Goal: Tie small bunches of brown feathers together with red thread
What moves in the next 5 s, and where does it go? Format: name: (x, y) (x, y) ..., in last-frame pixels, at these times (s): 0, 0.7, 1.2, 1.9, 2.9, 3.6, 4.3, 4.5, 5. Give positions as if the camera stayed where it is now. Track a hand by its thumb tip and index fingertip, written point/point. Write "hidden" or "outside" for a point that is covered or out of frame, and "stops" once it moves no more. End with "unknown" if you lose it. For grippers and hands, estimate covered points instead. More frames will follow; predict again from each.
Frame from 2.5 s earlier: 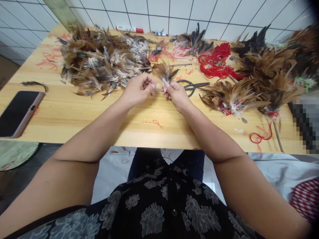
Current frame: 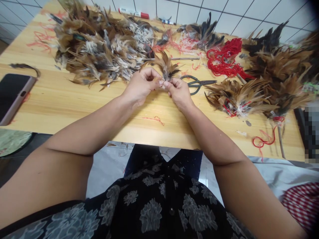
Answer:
small bunch of brown feathers: (166, 69) (161, 73) (155, 73) (169, 66) (154, 95) (169, 63) (158, 74) (166, 64) (168, 64)
left hand: (169, 81)/(156, 80) (178, 83)/(159, 83) (174, 85)/(160, 84) (163, 81)/(153, 83) (160, 80)/(159, 87) (165, 92)/(162, 93) unknown
right hand: (153, 75)/(166, 88) (148, 82)/(162, 91) (149, 86)/(161, 93) (163, 71)/(169, 83) (166, 89)/(162, 94) (173, 71)/(174, 84) (157, 75)/(165, 89) (167, 68)/(170, 84) (165, 91)/(164, 95)

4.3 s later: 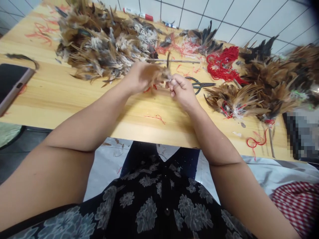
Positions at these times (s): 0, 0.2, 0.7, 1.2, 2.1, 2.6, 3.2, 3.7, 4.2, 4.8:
small bunch of brown feathers: (160, 74) (169, 65) (171, 65) (172, 66) (171, 66) (170, 65) (169, 63) (169, 63) (169, 62) (170, 65)
right hand: (160, 75)/(167, 89) (169, 69)/(172, 84) (166, 91)/(165, 95) (166, 81)/(174, 85) (163, 86)/(170, 82) (161, 84)/(169, 85) (160, 83)/(170, 87) (160, 82)/(169, 88) (159, 80)/(168, 88) (161, 79)/(168, 86)

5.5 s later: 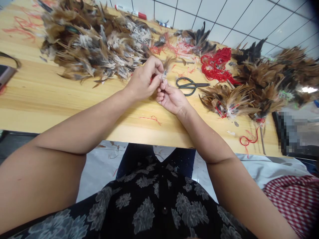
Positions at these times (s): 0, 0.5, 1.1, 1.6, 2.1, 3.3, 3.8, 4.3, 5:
small bunch of brown feathers: (166, 66) (163, 66) (166, 66) (173, 73) (166, 73) (163, 83) (161, 84) (159, 83) (161, 85)
left hand: (167, 77)/(158, 73) (167, 81)/(161, 80) (168, 76)/(159, 74) (170, 76)/(161, 77) (167, 77)/(155, 76) (164, 77)/(153, 77) (165, 70)/(149, 71) (170, 73)/(152, 73) (163, 72)/(151, 73)
right hand: (158, 82)/(163, 85) (157, 83)/(165, 85) (156, 82)/(161, 85) (155, 76)/(159, 88) (155, 79)/(161, 84) (160, 86)/(165, 87) (164, 84)/(167, 88) (153, 82)/(163, 85) (160, 82)/(161, 86)

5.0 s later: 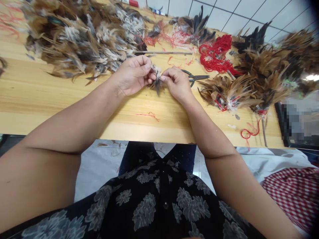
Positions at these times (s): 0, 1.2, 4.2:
left hand: (159, 65)/(146, 66) (164, 75)/(152, 75) (196, 82)/(196, 89)
right hand: (156, 76)/(158, 80) (166, 76)/(163, 82) (150, 73)/(144, 68)

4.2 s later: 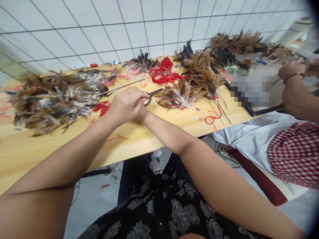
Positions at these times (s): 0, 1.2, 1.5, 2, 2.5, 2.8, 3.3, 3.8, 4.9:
left hand: (142, 98)/(148, 102) (112, 107)/(115, 106) (108, 94)/(111, 90) (73, 112)/(72, 111) (86, 112)/(90, 111) (90, 111)/(93, 112) (100, 105)/(101, 110) (114, 109)/(117, 111) (110, 102)/(106, 109)
right hand: (112, 104)/(108, 103) (126, 109)/(129, 110) (128, 109)/(130, 110) (128, 109)/(128, 110) (128, 111)/(128, 112) (126, 112)/(126, 113) (118, 113)/(117, 111) (119, 110)/(121, 112) (108, 111)/(121, 115)

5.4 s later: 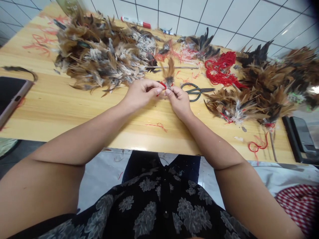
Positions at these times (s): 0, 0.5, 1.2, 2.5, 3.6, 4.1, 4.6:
narrow brown feather tuft: (169, 73) (154, 74) (155, 79) (160, 80) (173, 72) (179, 69) (171, 72)
left hand: (166, 87)/(158, 91) (165, 84)/(156, 89) (167, 85)/(157, 90) (168, 96)/(154, 91) (144, 92)/(144, 90) (162, 80)/(164, 78) (151, 83)/(146, 79)
right hand: (159, 84)/(162, 96) (155, 95)/(156, 100) (153, 95)/(156, 99) (150, 98)/(156, 98) unknown

